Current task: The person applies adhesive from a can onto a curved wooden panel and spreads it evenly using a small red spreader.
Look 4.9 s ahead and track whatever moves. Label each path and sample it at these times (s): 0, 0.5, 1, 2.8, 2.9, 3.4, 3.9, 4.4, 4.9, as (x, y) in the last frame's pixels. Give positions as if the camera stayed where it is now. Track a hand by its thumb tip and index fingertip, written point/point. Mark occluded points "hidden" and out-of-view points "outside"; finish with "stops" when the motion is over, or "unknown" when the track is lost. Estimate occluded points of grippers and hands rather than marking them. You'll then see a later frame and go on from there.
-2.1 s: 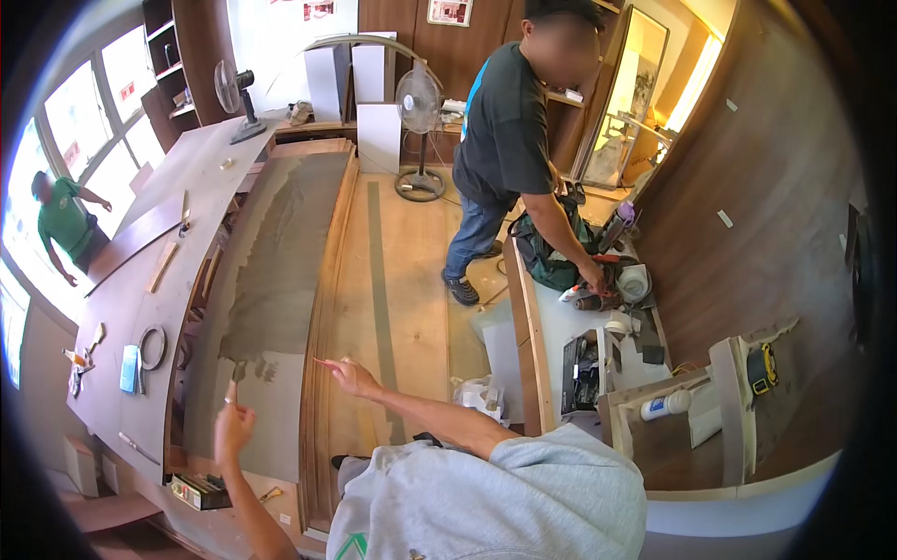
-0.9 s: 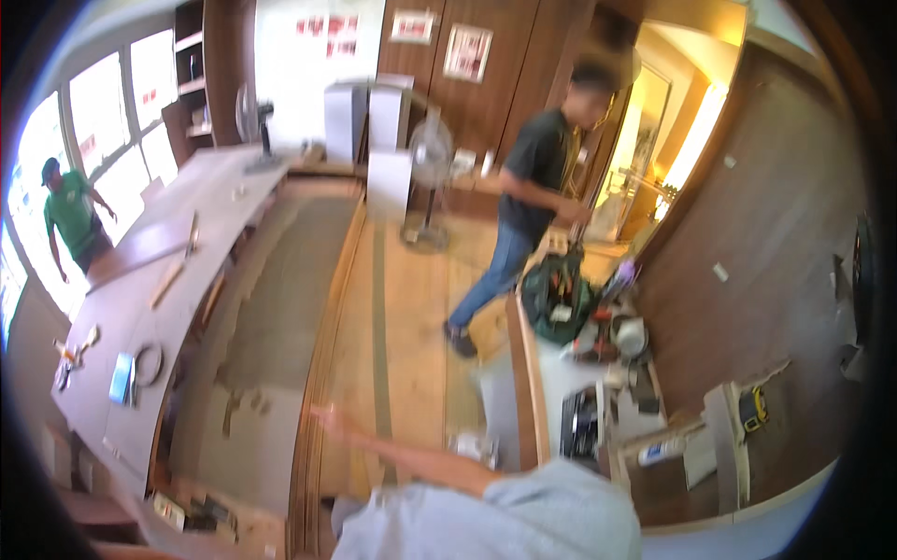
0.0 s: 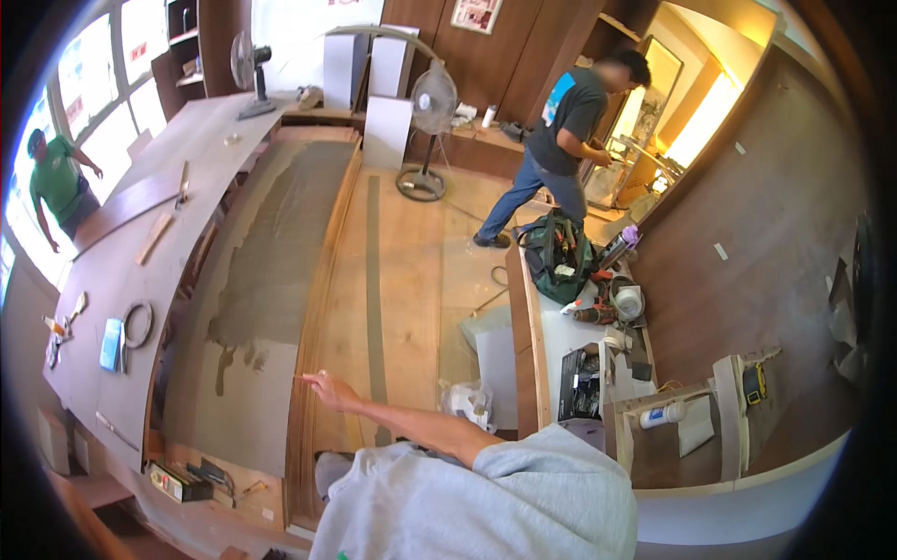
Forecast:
small red spreader: (304, 378) (290, 379) (293, 341) (257, 340) (255, 342) (263, 356) (228, 356) (301, 364) (276, 352)
right hand: (312, 384)/(304, 374) (294, 383)/(291, 379) (290, 340)/(295, 338) (266, 339)/(259, 342) (263, 341)/(255, 344) (242, 334)/(247, 336) (231, 346)/(226, 358) (302, 355)/(293, 362) (279, 351)/(273, 353)

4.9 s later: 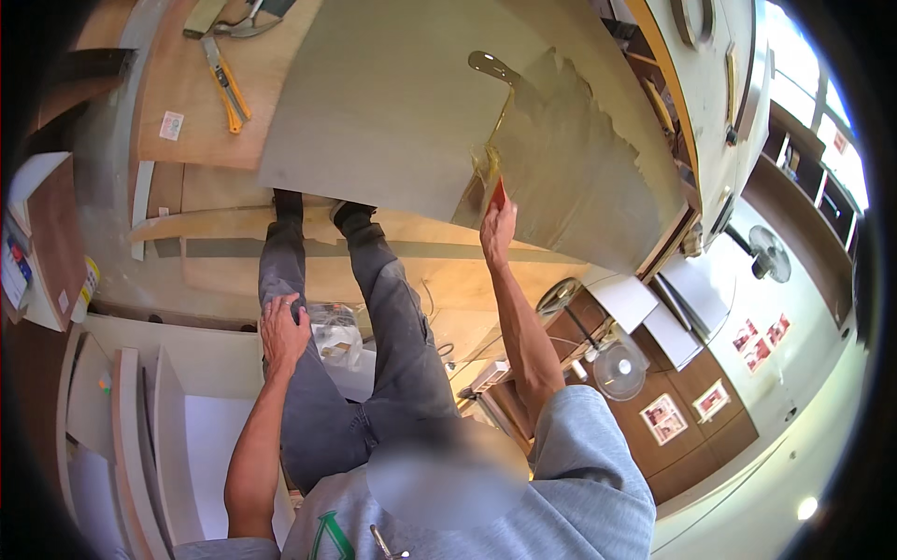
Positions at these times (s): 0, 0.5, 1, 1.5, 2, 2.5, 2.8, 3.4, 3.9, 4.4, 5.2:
small red spreader: (499, 195) (564, 57) (489, 160) (483, 185) (472, 168) (489, 45) (460, 172) (494, 122) (462, 88) (466, 91) (478, 88)
right hand: (499, 203)/(497, 185) (547, 36)/(535, 40) (505, 173)/(491, 149) (486, 204)/(483, 178) (492, 153)/(482, 152) (506, 57)/(491, 41) (475, 184)/(461, 162) (483, 142)/(487, 116) (480, 69)/(476, 68) (485, 103)/(464, 81) (473, 115)/(468, 86)

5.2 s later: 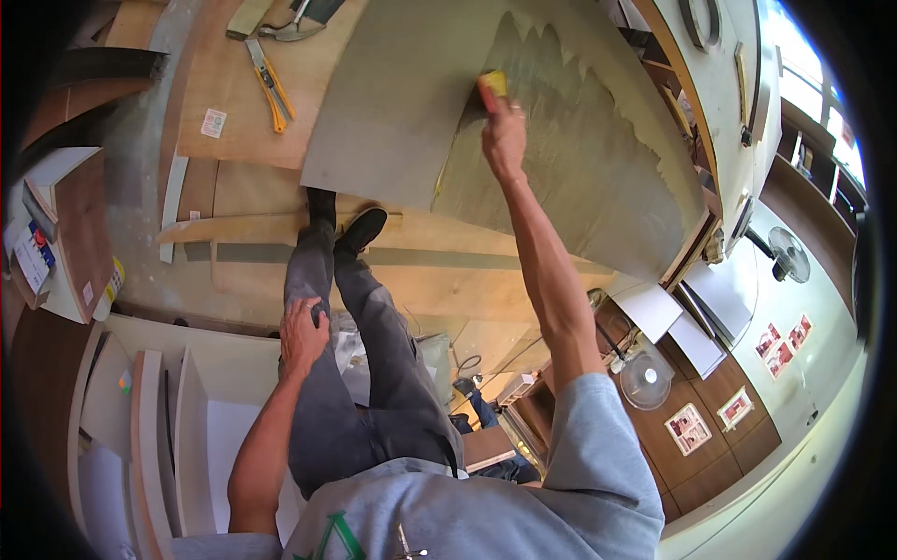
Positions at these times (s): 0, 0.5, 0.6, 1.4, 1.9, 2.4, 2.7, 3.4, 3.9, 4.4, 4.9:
small red spreader: (489, 95) (476, 65) (483, 1) (416, 220) (444, 66) outside (445, 31) (406, 212) (448, 58) outside (377, 170)
large grey laminate sheet: (545, 127) (545, 127) (545, 127) (517, 127) (506, 124) (526, 126) (507, 125) (518, 122) (489, 119) (504, 124) (504, 125)
left hand: (319, 316)/(314, 302) (323, 315)/(316, 302) (320, 314)/(312, 301) (298, 174)/(297, 178) (302, 182)/(303, 173) (328, 111)/(332, 95) (327, 126)/(316, 130) (320, 128)/(310, 133) (317, 120)/(313, 119) (324, 113)/(325, 119) (288, 165)/(309, 173)
right hand: (486, 120)/(480, 94) (477, 53)/(476, 51) (473, 14)/(466, 10) (434, 227)/(417, 209) (464, 82)/(452, 59) (448, 2)/outside (465, 37)/(440, 22) (420, 220)/(403, 204) (452, 69)/(447, 53) outside (393, 183)/(379, 161)

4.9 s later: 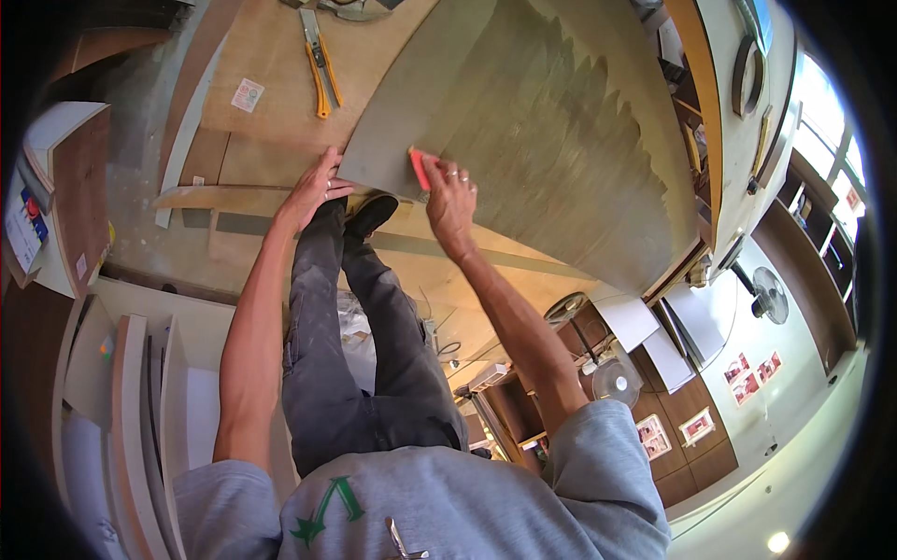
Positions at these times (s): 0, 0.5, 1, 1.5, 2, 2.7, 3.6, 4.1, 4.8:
small red spreader: (422, 168) (510, 76) (520, 8) (449, 65) (469, 38) (463, 15) (452, 49) (458, 133) (478, 90)
large grey laminate sheet: (548, 147) (553, 149) (556, 144) (546, 148) (543, 146) (556, 153) (563, 157) (564, 158) (551, 156)
left hand: (334, 149)/(347, 156) (336, 126)/(363, 133) (386, 78)/(408, 87) (367, 88)/(406, 102) (360, 97)/(396, 110) (394, 108)/(428, 119) (407, 170)/(411, 152) (398, 170)/(410, 155) (406, 190)/(412, 172)
right hand: (436, 184)/(426, 160) (509, 93)/(504, 66) (503, 15)/(504, 2) (474, 71)/(462, 53) (476, 48)/(470, 30) (477, 17)/(464, 16) (454, 55)/(435, 40) (453, 139)/(451, 125) (488, 108)/(478, 88)

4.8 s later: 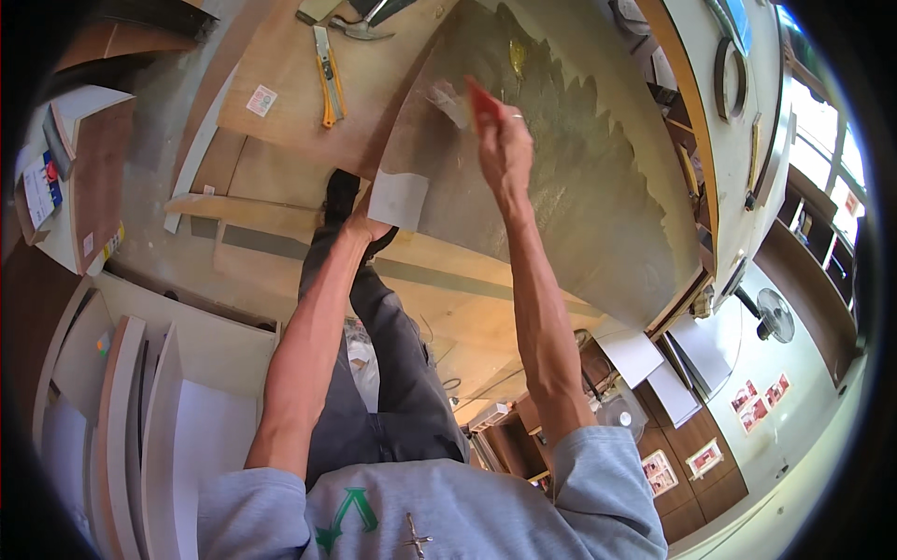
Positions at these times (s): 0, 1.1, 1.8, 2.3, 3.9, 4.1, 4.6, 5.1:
small red spreader: (482, 102) (471, 174) (427, 210) (519, 41) (428, 219) (428, 210) (415, 251) (572, 80)
left hand: (413, 200)/(419, 183) (404, 179)/(418, 171) (418, 194)/(423, 178) (412, 206)/(417, 191) (413, 217)/(421, 201) (417, 212)/(426, 190) (405, 188)/(415, 186) (409, 204)/(415, 189)
right hand: (491, 119)/(482, 101) (473, 178)/(472, 160) (458, 212)/(440, 188) (533, 53)/(519, 35) (440, 228)/(417, 207) (459, 215)/(439, 197) (440, 259)/(423, 243) (567, 92)/(566, 74)

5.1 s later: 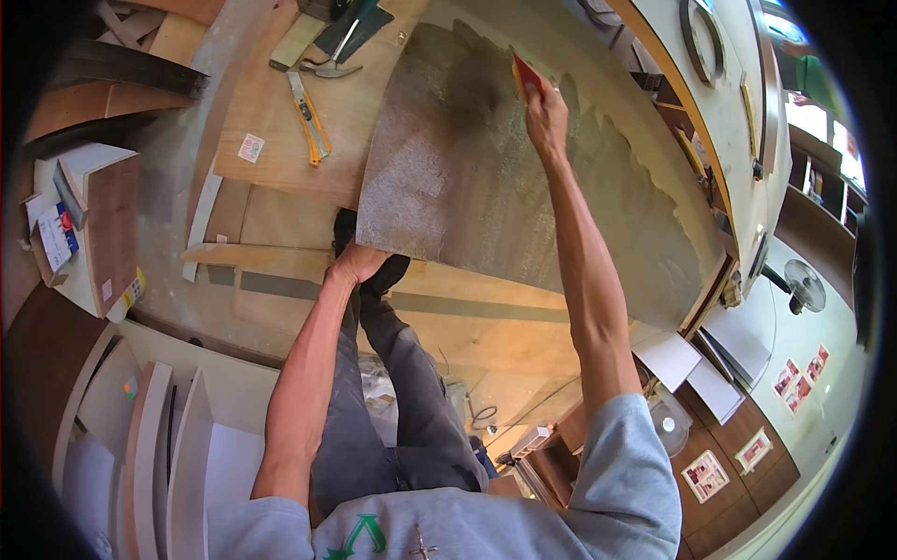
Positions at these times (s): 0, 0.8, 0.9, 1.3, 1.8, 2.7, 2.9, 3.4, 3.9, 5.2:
small red spreader: (527, 78) (517, 142) (536, 125) (450, 64) (544, 168) (497, 117) (427, 119) (566, 217) (607, 237) (389, 162)
left hand: (393, 235)/(397, 219) (390, 236)/(392, 206) (390, 234)/(390, 203) (359, 220)/(366, 205) (320, 201)/(344, 200) (313, 253)/(345, 236) (324, 246)/(355, 224) (373, 337)/(385, 314) (494, 359)/(486, 354) (482, 347)/(478, 346)
right hand: (524, 91)/(520, 74) (523, 147)/(515, 131) (537, 127)/(535, 115) (464, 77)/(450, 62) (549, 182)/(531, 173) (493, 128)/(489, 112) (450, 119)/(426, 114) (578, 221)/(559, 214) (606, 244)/(604, 232) (401, 182)/(391, 172)

